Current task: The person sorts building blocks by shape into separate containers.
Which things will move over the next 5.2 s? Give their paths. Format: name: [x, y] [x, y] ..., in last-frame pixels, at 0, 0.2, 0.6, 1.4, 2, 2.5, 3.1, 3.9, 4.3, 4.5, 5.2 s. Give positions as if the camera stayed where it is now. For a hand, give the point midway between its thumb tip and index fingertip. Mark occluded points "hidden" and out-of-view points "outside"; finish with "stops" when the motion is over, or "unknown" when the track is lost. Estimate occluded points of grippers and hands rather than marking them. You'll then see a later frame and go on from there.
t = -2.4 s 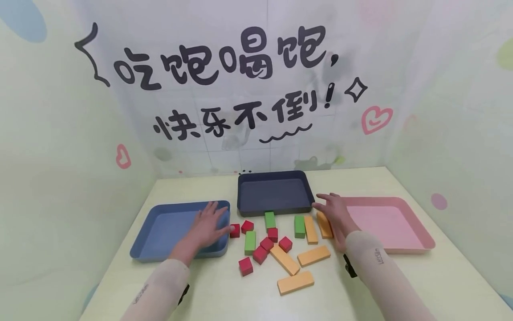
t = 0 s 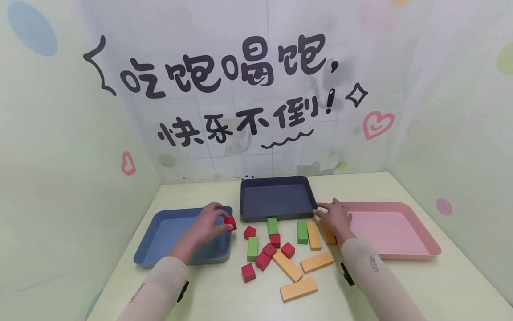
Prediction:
red cube block: [230, 224] [220, 221] [200, 227] [191, 229] stops
left hand: [224, 224] [215, 223] [194, 226] [185, 222] [190, 220] [204, 240] [235, 268] [242, 271] stops

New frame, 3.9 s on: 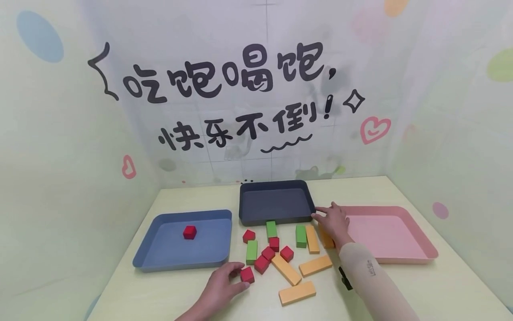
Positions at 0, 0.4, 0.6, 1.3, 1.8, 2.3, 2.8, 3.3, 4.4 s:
red cube block: [247, 276] [247, 276] [247, 276] [247, 276] [246, 276] [247, 276] [247, 276] [245, 269] [175, 227]
left hand: [241, 274] [241, 275] [240, 276] [240, 277] [239, 276] [239, 276] [239, 276] [238, 267] [168, 226]

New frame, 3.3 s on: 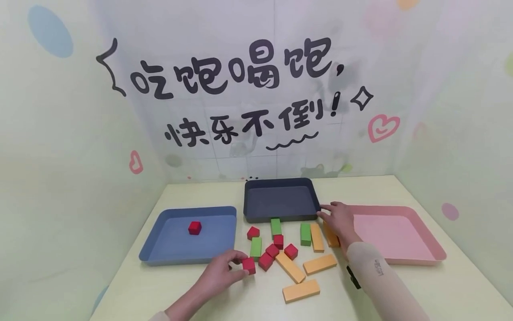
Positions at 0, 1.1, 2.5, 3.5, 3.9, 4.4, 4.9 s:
red cube block: [248, 266] [180, 222] [184, 231] stops
left hand: [242, 264] [174, 221] [187, 211] [242, 225] [255, 252] [258, 264] [260, 264]

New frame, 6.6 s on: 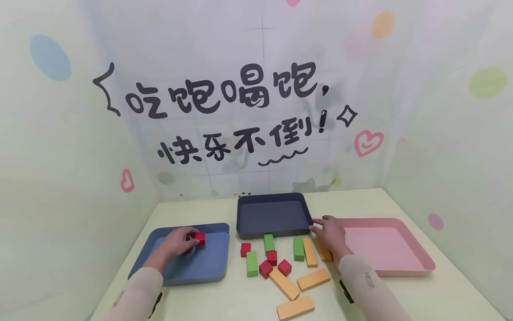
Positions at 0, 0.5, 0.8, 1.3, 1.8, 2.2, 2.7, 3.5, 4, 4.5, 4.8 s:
red cube block: [265, 268] [265, 268] [265, 268] [265, 268] [265, 268] [265, 268] [265, 268] [266, 268] [265, 266] [256, 253] [244, 243]
left hand: [192, 237] [193, 239] [193, 240] [196, 235] [215, 228] [240, 232] [260, 262] [259, 269] [258, 267] [249, 250] [237, 241]

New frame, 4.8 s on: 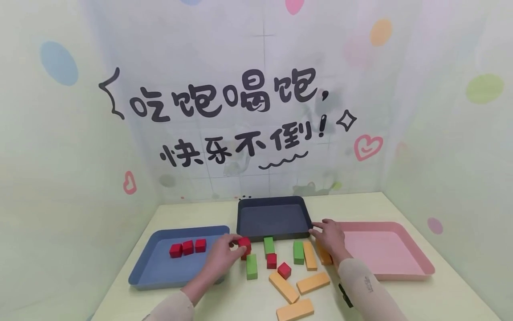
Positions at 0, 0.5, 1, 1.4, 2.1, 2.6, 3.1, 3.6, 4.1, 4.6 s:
red cube block: [244, 244] [217, 234] [209, 233] [211, 238] stops
pink tray: [378, 250] [378, 250] [378, 250] [378, 250] [378, 250] [378, 250] [378, 250] [378, 250] [378, 250] [366, 247]
left hand: [237, 242] [209, 231] [201, 230] [205, 235] [205, 236] [215, 228] [240, 227] [268, 254] [272, 262] [271, 262]

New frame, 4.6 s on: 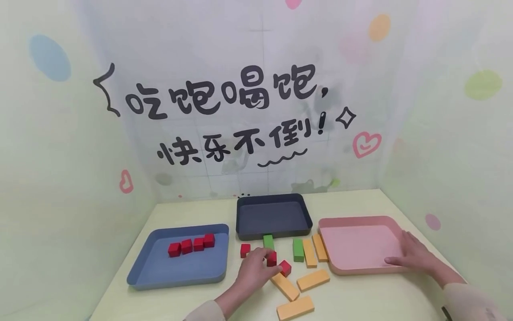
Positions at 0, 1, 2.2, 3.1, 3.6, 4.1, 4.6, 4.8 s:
red cube block: [285, 268] [285, 267] [284, 267] [284, 267] [281, 260] [239, 235] [169, 233] [161, 239]
left hand: [271, 260] [276, 263] [277, 270] [276, 270] [273, 259] [233, 235] [162, 232] [153, 238]
right hand: [387, 244] [391, 243] [305, 221] stops

